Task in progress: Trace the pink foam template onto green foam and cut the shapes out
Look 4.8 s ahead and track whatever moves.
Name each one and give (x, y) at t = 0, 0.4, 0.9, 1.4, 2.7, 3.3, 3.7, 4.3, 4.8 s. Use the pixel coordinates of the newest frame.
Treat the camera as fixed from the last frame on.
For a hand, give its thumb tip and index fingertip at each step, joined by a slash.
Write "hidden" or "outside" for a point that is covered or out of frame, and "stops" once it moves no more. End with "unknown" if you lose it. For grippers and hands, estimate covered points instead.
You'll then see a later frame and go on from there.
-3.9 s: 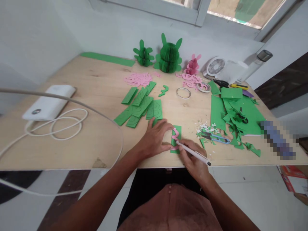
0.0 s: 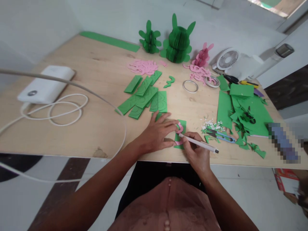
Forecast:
white pen: (198, 143) (198, 143) (199, 143) (198, 143) (199, 145) (200, 147) (201, 149) stops
right hand: (184, 138)/(182, 137) (183, 139)/(182, 137) (185, 138)/(183, 137) (184, 138)/(182, 137) (185, 140)/(184, 139) (186, 141)/(184, 141) (187, 142)/(186, 143) stops

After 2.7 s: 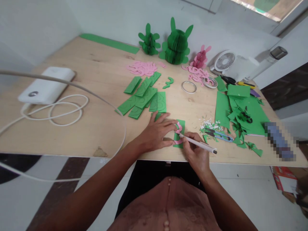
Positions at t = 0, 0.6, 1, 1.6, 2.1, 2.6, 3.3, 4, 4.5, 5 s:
white pen: (197, 144) (198, 145) (199, 147) (200, 148) (200, 149) (201, 149) (201, 150) (199, 148) (197, 146) (197, 145)
right hand: (184, 139)/(182, 138) (184, 140)/(183, 140) (186, 141)/(185, 142) (186, 142)/(185, 143) (186, 143)/(186, 144) (186, 143)/(186, 144) (186, 143)/(186, 146) (184, 142)/(183, 144) stops

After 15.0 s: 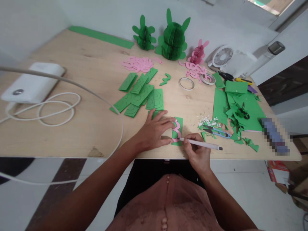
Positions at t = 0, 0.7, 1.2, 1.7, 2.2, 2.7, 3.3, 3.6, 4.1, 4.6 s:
white pen: (201, 144) (201, 143) (205, 141) (202, 146) (192, 153) (191, 154) (190, 152) stops
left hand: (173, 141)/(173, 132) (172, 141)/(173, 132) (172, 141)/(174, 131) (173, 141)/(173, 132) (171, 141)/(174, 131) (171, 139)/(176, 129) (171, 144)/(177, 132) (174, 147)/(177, 137) (177, 144)/(176, 141) (177, 142)/(175, 141)
right hand: (185, 139)/(184, 142) (186, 139)/(185, 142) (189, 136)/(188, 139) (188, 138)/(184, 133) (185, 141)/(179, 135) (185, 142)/(180, 136) (187, 141)/(183, 132) stops

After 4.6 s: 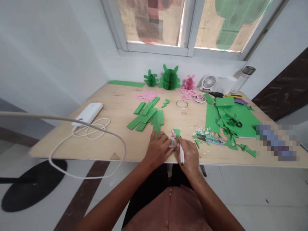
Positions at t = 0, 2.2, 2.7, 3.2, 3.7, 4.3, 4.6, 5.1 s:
white pen: (181, 153) (174, 140) (161, 126) (179, 118) (190, 120) (187, 122) (184, 123) (189, 118)
pink wavy foam template: (173, 139) (159, 138) stops
green foam rectangle: (176, 139) (170, 126) (156, 115) (161, 112) stops
right hand: (179, 145)/(176, 138) (172, 135)/(167, 128) (159, 125)/(156, 118) (174, 115)/(172, 110) (184, 113)/(183, 109) (183, 115)/(180, 110) (181, 116)/(179, 111) (190, 115)/(187, 109)

